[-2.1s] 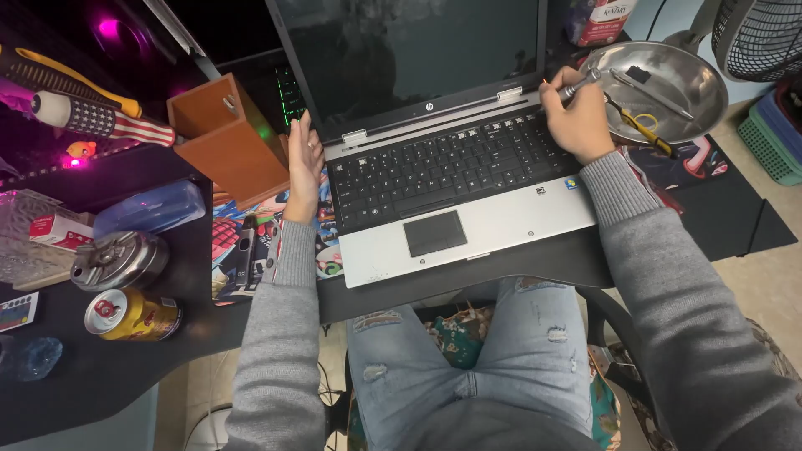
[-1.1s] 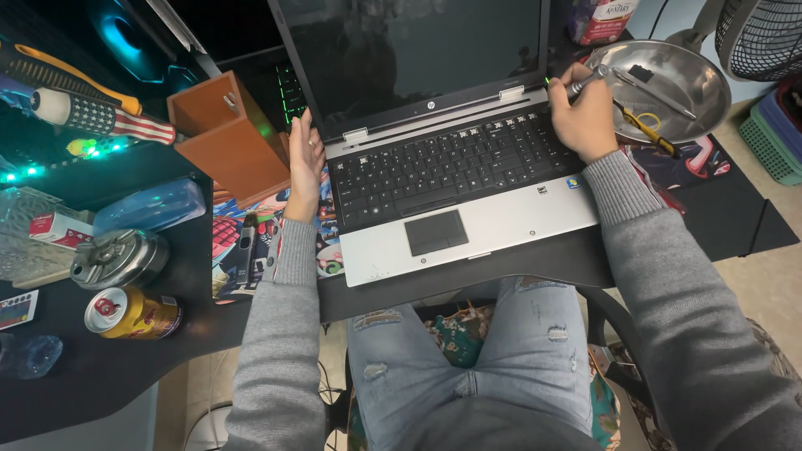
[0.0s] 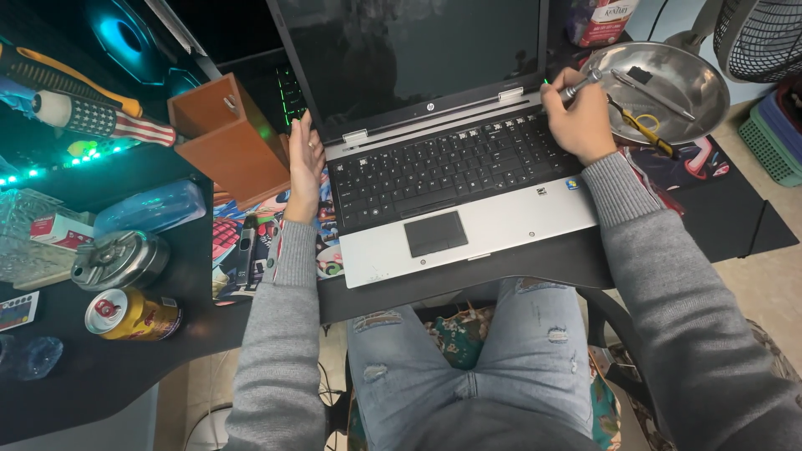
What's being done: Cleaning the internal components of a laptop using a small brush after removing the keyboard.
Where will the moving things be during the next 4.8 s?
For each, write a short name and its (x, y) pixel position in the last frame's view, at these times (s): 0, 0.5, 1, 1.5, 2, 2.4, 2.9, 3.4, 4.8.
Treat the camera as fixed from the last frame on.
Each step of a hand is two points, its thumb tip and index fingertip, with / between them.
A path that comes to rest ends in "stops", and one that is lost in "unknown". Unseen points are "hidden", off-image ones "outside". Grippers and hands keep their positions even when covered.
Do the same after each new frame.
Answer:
small silver screwdriver: (578, 86) (576, 87) (578, 86) (577, 86) (577, 87) (577, 86) (578, 88) (639, 132) hidden
left hand: (292, 127)/(306, 110) (292, 127)/(305, 112) (291, 128)/(306, 111) (291, 125)/(309, 106) (292, 125)/(306, 108) (292, 127)/(304, 110) (293, 128)/(304, 111) (325, 128)/(307, 113) (370, 154)/(354, 150)
right hand: (546, 85)/(554, 101) (545, 84)/(556, 102) (547, 84)/(558, 102) (548, 83)/(558, 100) (547, 84)/(555, 102) (547, 83)/(557, 101) (547, 81)/(559, 100) (597, 123)/(606, 154) (605, 198)/(591, 176)

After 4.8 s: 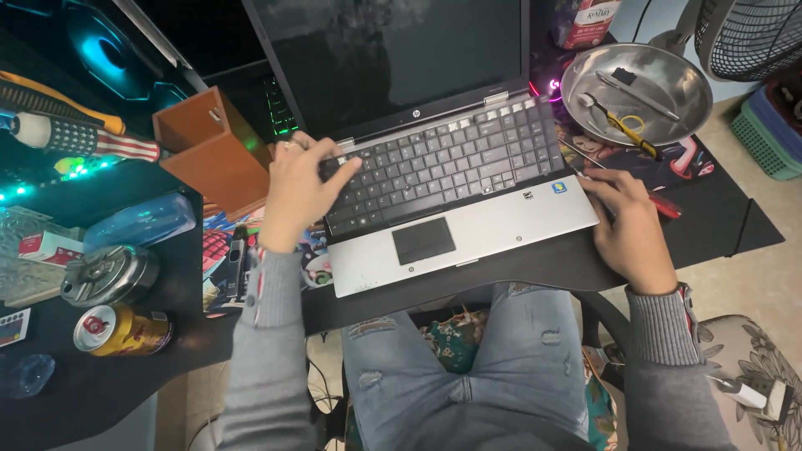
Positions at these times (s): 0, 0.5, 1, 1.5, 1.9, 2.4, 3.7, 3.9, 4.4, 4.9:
laptop keyboard with ribbon cable: (441, 169) (457, 175) (464, 226) stops
yellow-handled brush: (623, 128) (623, 128) (623, 128) (623, 128) (643, 121) (622, 173) (607, 193) (606, 191) (614, 189) (615, 193)
left hand: (356, 162)/(341, 159) (370, 218)/(361, 215) (388, 289)/(378, 282) (387, 300)/(384, 287) (366, 285)/(373, 286) (356, 271)/(347, 250) (378, 280)/(345, 224) stops
right hand: (592, 200)/(577, 179) (593, 200)/(578, 182) (606, 203)/(582, 176) (649, 147)/(661, 136) (664, 139)/(670, 130) (658, 169)/(651, 175) (633, 188)/(632, 186) stops

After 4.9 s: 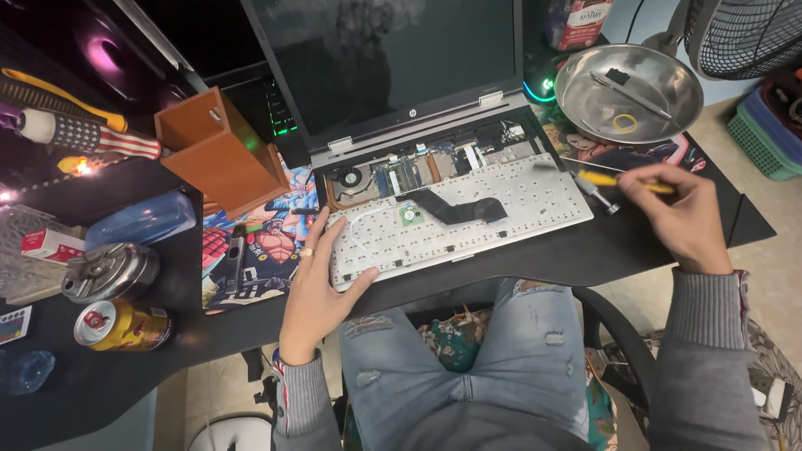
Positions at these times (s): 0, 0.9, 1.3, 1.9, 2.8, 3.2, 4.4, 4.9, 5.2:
yellow-handled brush: (604, 179) (606, 185) (612, 201) (623, 210) (608, 196) (593, 188) (591, 207) (598, 179) (594, 182)
right hand: (621, 183)/(621, 179) (626, 186)/(625, 184) (633, 201)/(633, 200) (641, 208)/(642, 206) (627, 197)/(627, 195) (612, 187)/(611, 186) (613, 207)/(606, 201) (617, 180)/(617, 177) (611, 182)/(611, 182)

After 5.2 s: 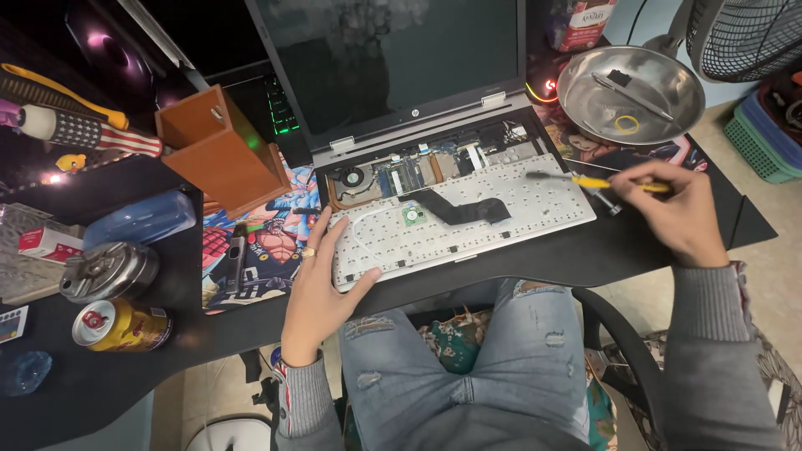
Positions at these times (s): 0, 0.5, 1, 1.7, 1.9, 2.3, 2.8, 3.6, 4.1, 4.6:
yellow-handled brush: (597, 183) (603, 184) (611, 196) (627, 217) (628, 212) (624, 196) (607, 182) (583, 174) (592, 206) (609, 216)
right hand: (614, 183)/(614, 183) (621, 186)/(620, 184) (631, 198)/(631, 195) (646, 215)/(647, 214) (650, 208)/(649, 207) (645, 199)/(644, 198) (626, 187)/(626, 182) (601, 175)/(601, 175) (612, 208)/(609, 203) (627, 215)/(625, 212)

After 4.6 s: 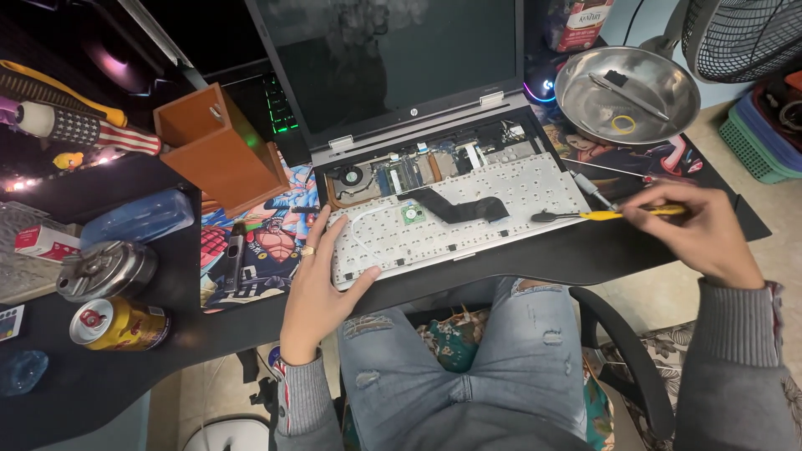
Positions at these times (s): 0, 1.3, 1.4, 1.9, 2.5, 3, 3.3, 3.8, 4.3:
yellow-handled brush: (606, 214) (619, 207) (622, 207) (630, 205) (614, 191) (603, 180) (599, 179) (604, 199) (599, 188)
right hand: (625, 214)/(622, 210) (637, 206)/(637, 206) (641, 204)/(640, 204) (650, 203)/(650, 205) (632, 192)/(630, 191) (621, 182)/(620, 180) (616, 181)/(614, 181) (623, 196)/(621, 198) (616, 189)/(616, 187)

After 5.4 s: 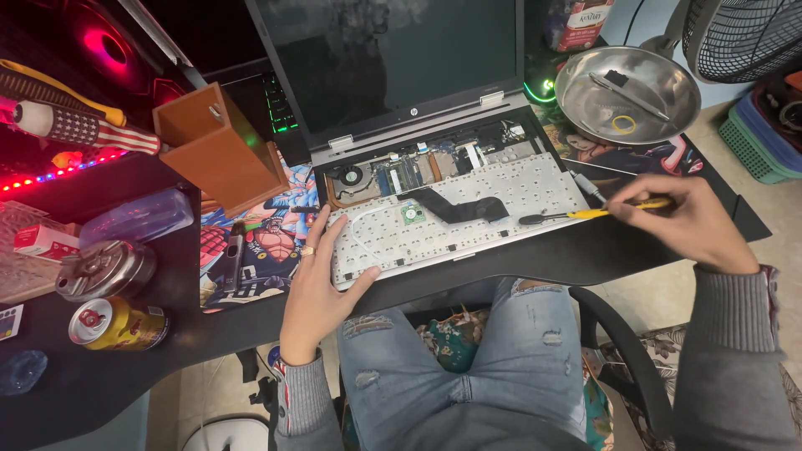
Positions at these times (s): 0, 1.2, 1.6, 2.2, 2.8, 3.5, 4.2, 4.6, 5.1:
yellow-handled brush: (593, 213) (572, 181) (563, 181) (564, 171) (563, 182) (573, 204) (572, 197) (584, 197) (594, 194)
left hand: (375, 269)/(346, 218) (376, 270)/(347, 218) (449, 255)/(444, 232) (457, 236)/(425, 183) stops
right hand: (611, 210)/(607, 211) (589, 180)/(589, 178) (581, 174)/(579, 175) (582, 170)/(580, 169) (579, 178)/(577, 178) (592, 203)/(586, 201) (593, 196)/(585, 192) (606, 197)/(597, 194) (613, 193)/(606, 190)

